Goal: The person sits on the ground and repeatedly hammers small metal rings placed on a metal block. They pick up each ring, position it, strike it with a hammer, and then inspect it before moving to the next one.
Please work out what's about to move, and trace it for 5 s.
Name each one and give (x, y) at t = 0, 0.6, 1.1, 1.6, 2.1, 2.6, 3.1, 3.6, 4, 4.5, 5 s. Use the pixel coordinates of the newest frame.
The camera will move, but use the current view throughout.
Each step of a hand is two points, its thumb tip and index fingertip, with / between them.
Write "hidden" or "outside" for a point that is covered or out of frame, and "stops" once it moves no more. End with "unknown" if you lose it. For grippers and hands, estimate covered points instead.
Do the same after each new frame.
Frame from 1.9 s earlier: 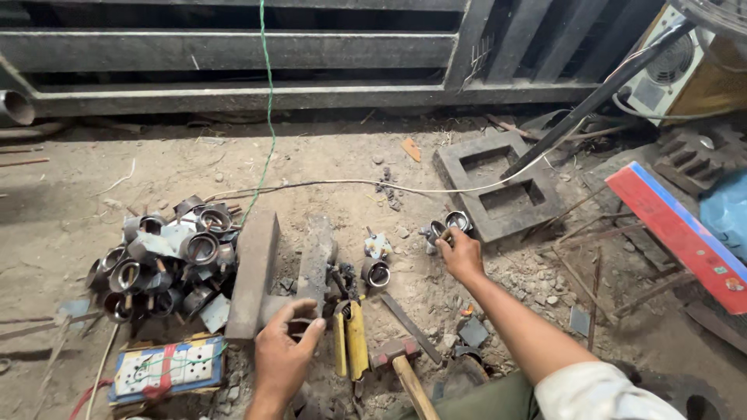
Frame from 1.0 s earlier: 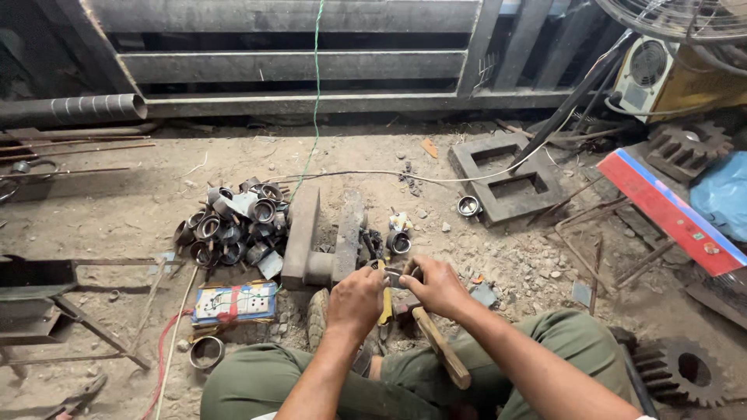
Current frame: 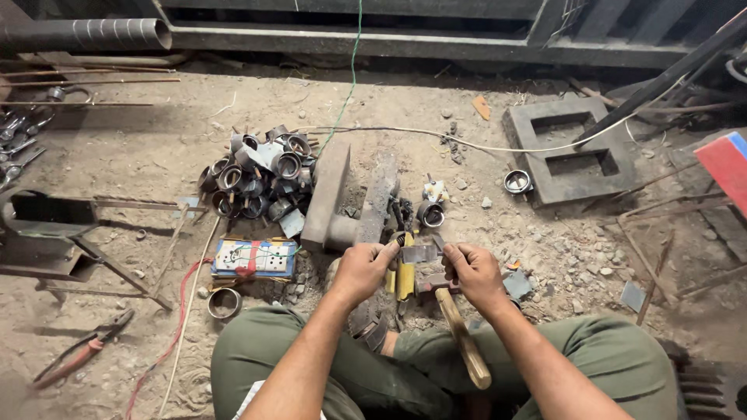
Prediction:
metal ring with square plate and pin: (418, 252) (420, 254) (421, 255) (421, 256) (400, 242) (379, 230) (372, 231) (371, 227) (372, 229) (374, 231) (378, 227)
wooden-handled hammer: (454, 322) (454, 322) (454, 322) (454, 322) (454, 322) (457, 322) (455, 268) (405, 263) (389, 256) (384, 255) (385, 243)
left hand: (396, 247)/(391, 262) (397, 247)/(388, 262) (397, 253)/(393, 259) (398, 257)/(394, 254) (379, 244)/(380, 256) (360, 237)/(363, 249) (355, 236)/(347, 240) (354, 238)/(347, 239) (357, 238)/(355, 248) (361, 238)/(353, 238) (362, 239)/(354, 239)
right hand: (447, 247)/(445, 265) (445, 249)/(441, 264) (447, 254)/(442, 261) (446, 253)/(441, 258) (440, 264)/(446, 278) (437, 311)/(453, 286) (446, 257)/(436, 255) (404, 251)/(403, 269) (381, 238)/(387, 258) (375, 236)/(385, 255) (373, 227)/(390, 248)

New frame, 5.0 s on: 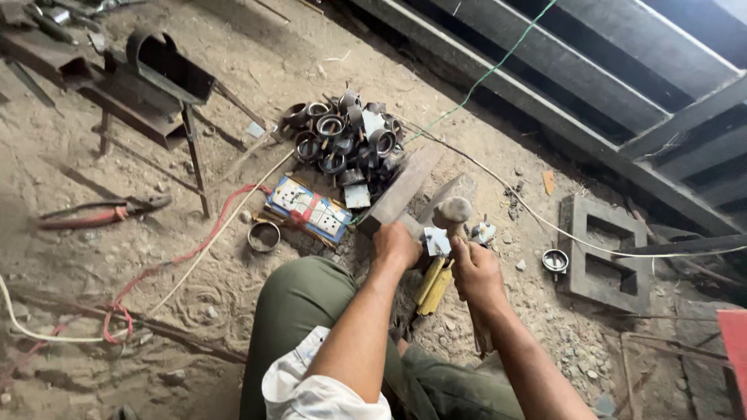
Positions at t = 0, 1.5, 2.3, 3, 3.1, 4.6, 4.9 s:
wooden-handled hammer: (465, 260) (474, 262) (475, 266) (474, 269) (472, 272) (476, 283) (470, 288)
right hand: (454, 240)/(453, 266) (464, 237)/(466, 261) (463, 240)/(463, 264) (465, 245)/(463, 272) (463, 248)/(461, 272) (467, 259)/(462, 280) (462, 261)/(461, 285)

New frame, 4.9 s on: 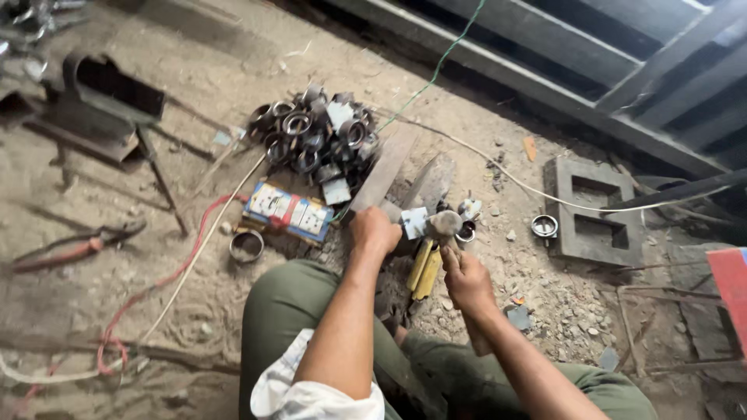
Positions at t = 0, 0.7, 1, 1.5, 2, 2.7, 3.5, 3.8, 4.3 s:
metal ring with square plate and pin: (414, 223) (415, 224) (417, 217) (414, 223) (418, 225) (464, 247) (501, 336) (484, 332) (481, 327)
wooden-handled hammer: (458, 272) (457, 276) (452, 278) (451, 281) (475, 286) (510, 331) outside stops
left hand: (392, 227)/(381, 224) (393, 227)/(381, 222) (393, 226)/(380, 223) (392, 231)/(379, 226) (395, 230)/(382, 227) (441, 246)/(437, 238) (483, 340)/(478, 330) (466, 335)/(457, 329) (464, 327)/(453, 326)
right hand: (446, 247)/(449, 270) (444, 250)/(443, 268) (438, 252)/(440, 271) (431, 249)/(435, 266) (460, 256)/(452, 278) (470, 309)/(484, 304) (525, 348)/(523, 336) (512, 338)/(506, 334) (510, 333)/(499, 332)

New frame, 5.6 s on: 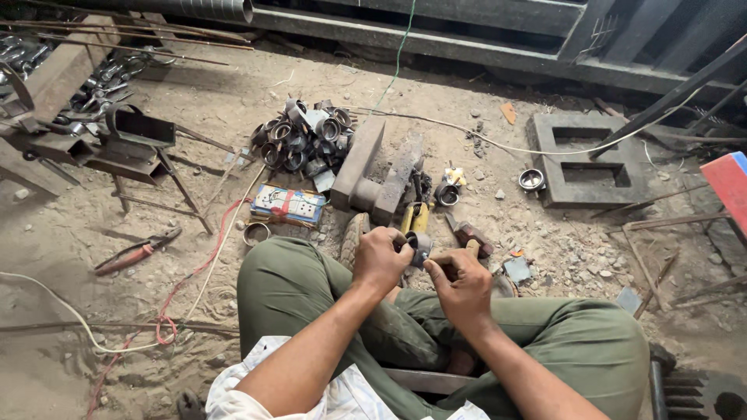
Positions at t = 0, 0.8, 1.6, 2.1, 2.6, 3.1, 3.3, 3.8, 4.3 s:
metal ring with square plate and pin: (418, 249) (419, 242) (414, 238) (426, 241) (424, 260) (427, 262) (417, 270) stops
left hand: (408, 245)/(403, 241) (424, 254)/(406, 235) (421, 251)/(403, 237) (411, 231)/(405, 218) (413, 241)/(434, 251) (417, 247)/(434, 250) (409, 234)/(426, 258) (412, 239)/(433, 259) (408, 238)/(420, 259)
right hand: (427, 262)/(433, 258) (435, 257)/(439, 256) (433, 258)/(435, 259) (461, 248)/(454, 249) (452, 249)/(444, 246) (428, 271)/(436, 244) (420, 279)/(427, 250) (419, 277)/(428, 248) (415, 276)/(419, 248)

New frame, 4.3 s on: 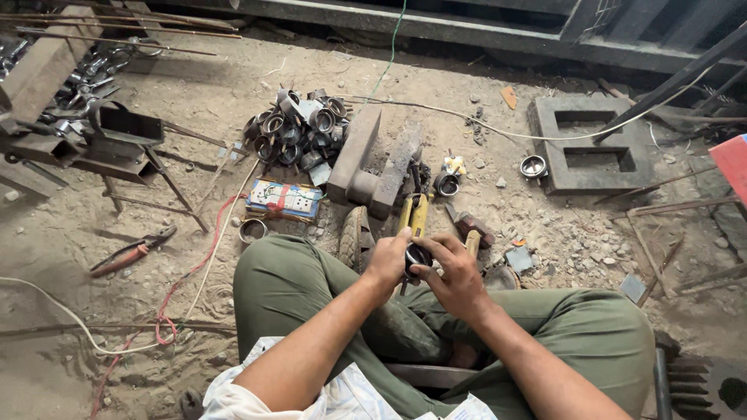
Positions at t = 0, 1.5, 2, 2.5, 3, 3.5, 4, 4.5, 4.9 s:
left hand: (406, 229)/(418, 250) (393, 225)/(410, 237) (405, 228)/(419, 239) (404, 232)/(418, 248) (404, 239)/(417, 257) (400, 240)/(421, 256) (399, 237)/(412, 257) (394, 235)/(416, 252) (399, 223)/(424, 242)
right hand: (413, 269)/(416, 240) (402, 290)/(400, 253) (413, 279)/(413, 267) (411, 276)/(415, 239) (416, 277)/(409, 238) (413, 276)/(411, 236) (412, 273)/(408, 245) (411, 269)/(410, 245) (426, 254)/(429, 243)

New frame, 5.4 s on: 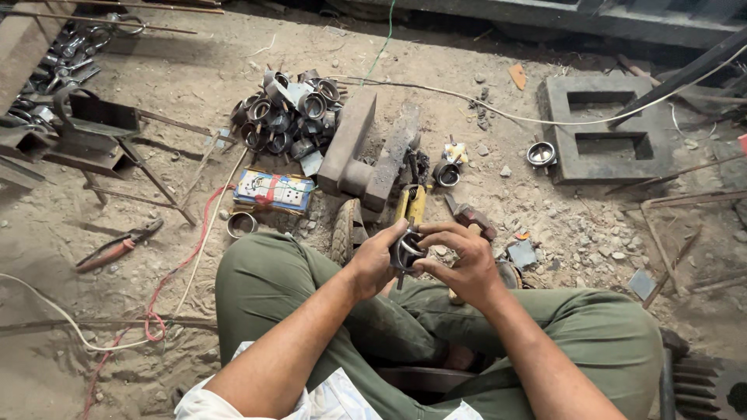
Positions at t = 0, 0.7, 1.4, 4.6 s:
metal ring with square plate and pin: (407, 252) (411, 254) (408, 256) (376, 224)
left hand: (400, 218)/(423, 231) (399, 215)/(423, 240) (405, 218)/(425, 240) (386, 240)/(380, 210)
right hand: (417, 267)/(423, 246) (411, 260)/(423, 227) (411, 255)/(410, 231) (611, 249)/(603, 218)

